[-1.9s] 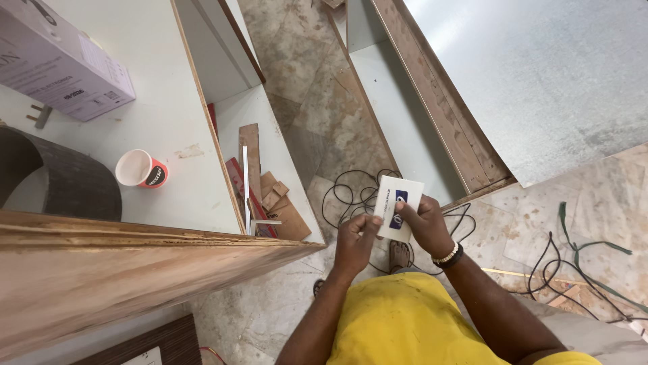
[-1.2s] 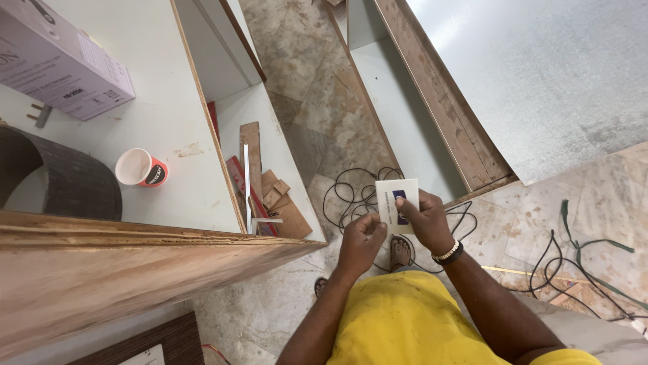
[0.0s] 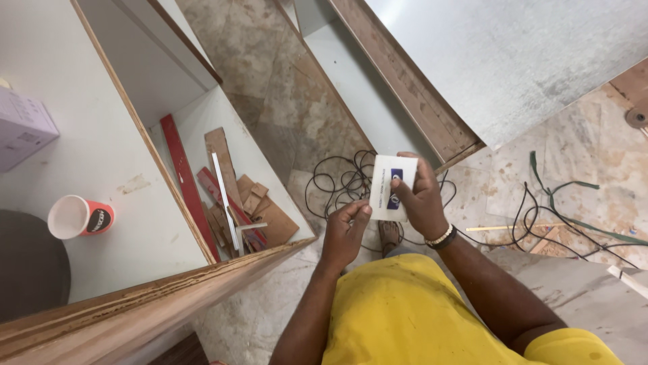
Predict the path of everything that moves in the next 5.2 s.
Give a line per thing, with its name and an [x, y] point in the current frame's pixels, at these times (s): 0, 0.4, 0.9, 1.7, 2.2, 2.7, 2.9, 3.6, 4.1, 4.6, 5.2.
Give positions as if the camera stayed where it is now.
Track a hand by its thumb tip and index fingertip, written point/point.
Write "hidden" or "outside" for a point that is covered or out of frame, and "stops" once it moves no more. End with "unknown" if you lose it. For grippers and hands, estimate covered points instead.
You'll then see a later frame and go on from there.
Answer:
white plastic EURO spreader card: [393, 189] [393, 186] [382, 185] [370, 203] [363, 208] [360, 209] [360, 204] [354, 206] [353, 207] [356, 202] [350, 203]
left hand: [369, 208]/[374, 203] [382, 225]/[377, 208] [376, 220]/[364, 204] [360, 197]/[361, 189] [353, 201]/[356, 195] [350, 201]/[351, 197] [348, 197]/[350, 193] [340, 196]/[345, 194] [339, 198]/[344, 196] [341, 195]/[345, 190] [337, 197]/[341, 193]
right hand: [393, 180]/[399, 158] [393, 176]/[399, 156] [399, 180]/[380, 166] [376, 198]/[370, 166] [369, 201]/[361, 173] [364, 204]/[356, 176] [365, 198]/[357, 171] [364, 216]/[363, 211] [360, 207]/[360, 202] [358, 208]/[364, 192] [356, 214]/[354, 207]

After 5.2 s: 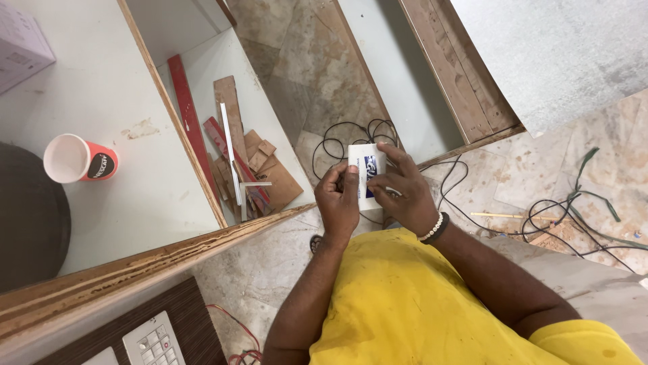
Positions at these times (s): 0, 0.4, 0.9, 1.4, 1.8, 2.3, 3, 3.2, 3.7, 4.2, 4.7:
white plastic EURO spreader card: [368, 176] [372, 175] [372, 176] [370, 175] [373, 172] [370, 173] [371, 172] [371, 173] [369, 165] [391, 181] [406, 165]
left hand: [354, 169]/[358, 164] [361, 167]/[362, 163] [359, 167]/[362, 163] [357, 166]/[360, 161] [360, 167]/[361, 160] [356, 167]/[359, 163] [356, 166]/[360, 161] [358, 166]/[361, 161] [354, 156]/[356, 150] [374, 186]/[378, 178] [397, 179]/[399, 180]
right hand: [372, 189]/[371, 182] [376, 183]/[379, 170] [379, 186]/[389, 178] [376, 186]/[374, 183] [381, 182]/[384, 169] [377, 190]/[384, 190] [374, 193]/[374, 176] [375, 189]/[377, 178] [397, 186]/[385, 174] [392, 184]/[393, 176] [411, 161]/[407, 154]

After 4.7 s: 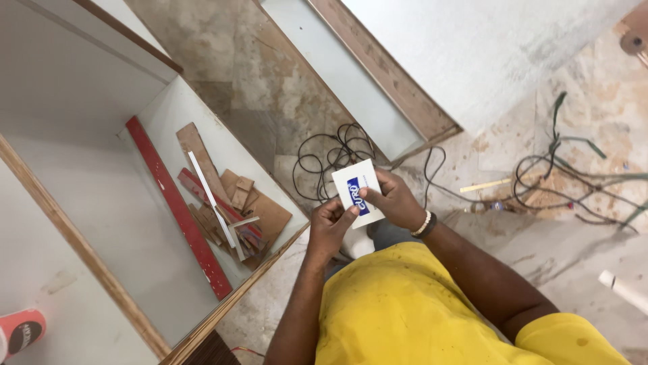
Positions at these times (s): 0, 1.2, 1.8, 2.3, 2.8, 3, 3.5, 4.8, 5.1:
white plastic EURO spreader card: [359, 194] [334, 252] [345, 284] [358, 289] [361, 290] [362, 287] [354, 280] [359, 255] [366, 252]
left hand: [356, 209]/[359, 208] [311, 264]/[317, 251] [345, 317]/[340, 301] [354, 315]/[342, 301] [358, 320]/[347, 301] [361, 311]/[350, 297] [368, 324]/[357, 288] [371, 294]/[357, 269] [375, 291]/[365, 259]
right hand: [361, 192]/[357, 183] [343, 249]/[335, 250] [346, 256]/[333, 266] [346, 276]/[336, 261] [367, 252]/[337, 257] [367, 251]/[340, 259] [362, 245]/[343, 259] [370, 224]/[348, 241] [372, 226]/[354, 244]

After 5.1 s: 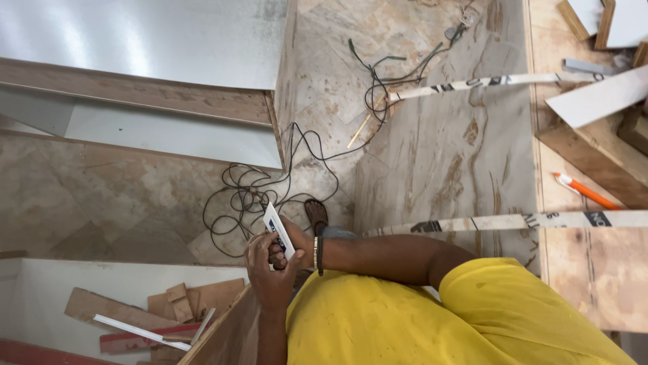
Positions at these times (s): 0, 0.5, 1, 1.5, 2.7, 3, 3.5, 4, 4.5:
white plastic EURO spreader card: [278, 234] [291, 253] [299, 251] [300, 246] [311, 247] stops
left hand: [302, 252]/[275, 237] [310, 274]/[291, 265] [319, 274]/[297, 251] [315, 265]/[297, 244] [330, 270]/[311, 243] [326, 269]/[315, 247] [331, 272]/[315, 258] [326, 270]/[304, 250] [321, 269]/[308, 252]
right hand: [274, 215]/[270, 240] [285, 235]/[284, 256] [295, 229]/[292, 254] [300, 222]/[285, 242] [309, 223]/[302, 245] [314, 222]/[300, 246] [309, 225]/[298, 248] [307, 227]/[297, 249] [313, 222]/[300, 239]

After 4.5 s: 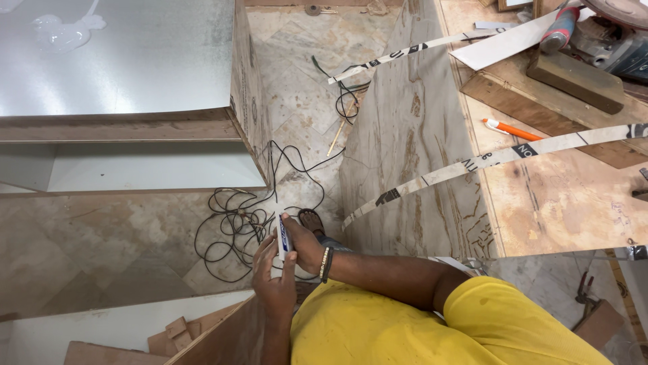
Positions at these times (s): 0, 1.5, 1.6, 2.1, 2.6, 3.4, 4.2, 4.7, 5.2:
white plastic EURO spreader card: [282, 237] [279, 254] [279, 257] [277, 254] [241, 196] [157, 240] [180, 110] [179, 99] [195, 93]
left hand: [293, 253]/[279, 239] [254, 247]/[259, 248] [250, 245]/[256, 248] [248, 241]/[252, 241] [254, 255]/[262, 259] [91, 284]/[104, 231] [163, 119]/[171, 117] [154, 107]/[154, 114] [142, 114]/[158, 123]
right hand: [285, 215]/[276, 234] [274, 258]/[272, 251] [274, 263]/[271, 250] [271, 256]/[271, 253] [239, 193]/[235, 190] [152, 236]/[155, 238] [170, 90]/[178, 104] [180, 89]/[181, 98] [191, 84]/[192, 89]

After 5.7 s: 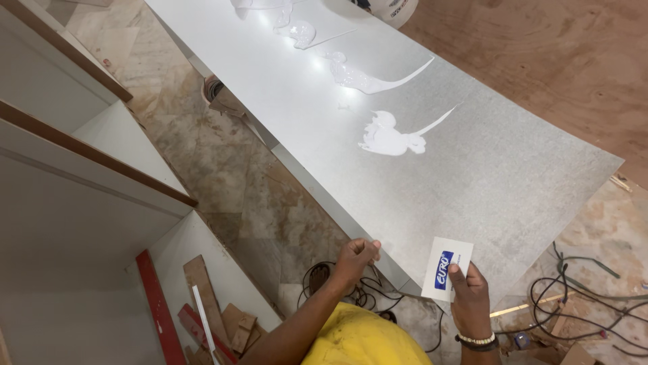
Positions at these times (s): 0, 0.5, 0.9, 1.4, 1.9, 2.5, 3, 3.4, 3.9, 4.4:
white plastic EURO spreader card: [448, 270] [446, 277] [445, 277] [431, 282] [438, 284] [452, 268] [451, 274] [452, 276] [448, 276] [438, 283]
left hand: [377, 243]/[372, 259] [376, 239]/[375, 250] [380, 244]/[379, 256] [418, 275]/[419, 269] [423, 279]/[416, 285] [415, 289]/[412, 294] [411, 265]/[412, 271] [412, 271]/[411, 273] [418, 282]/[418, 280] [431, 272]/[431, 266]
right hand: [454, 265]/[445, 260] [452, 273]/[445, 266] [451, 274]/[445, 267] [442, 282]/[439, 272] [441, 283]/[438, 279] [453, 268]/[450, 268] [453, 274]/[450, 272] [454, 275]/[452, 271] [451, 277]/[448, 274] [440, 283]/[438, 278]

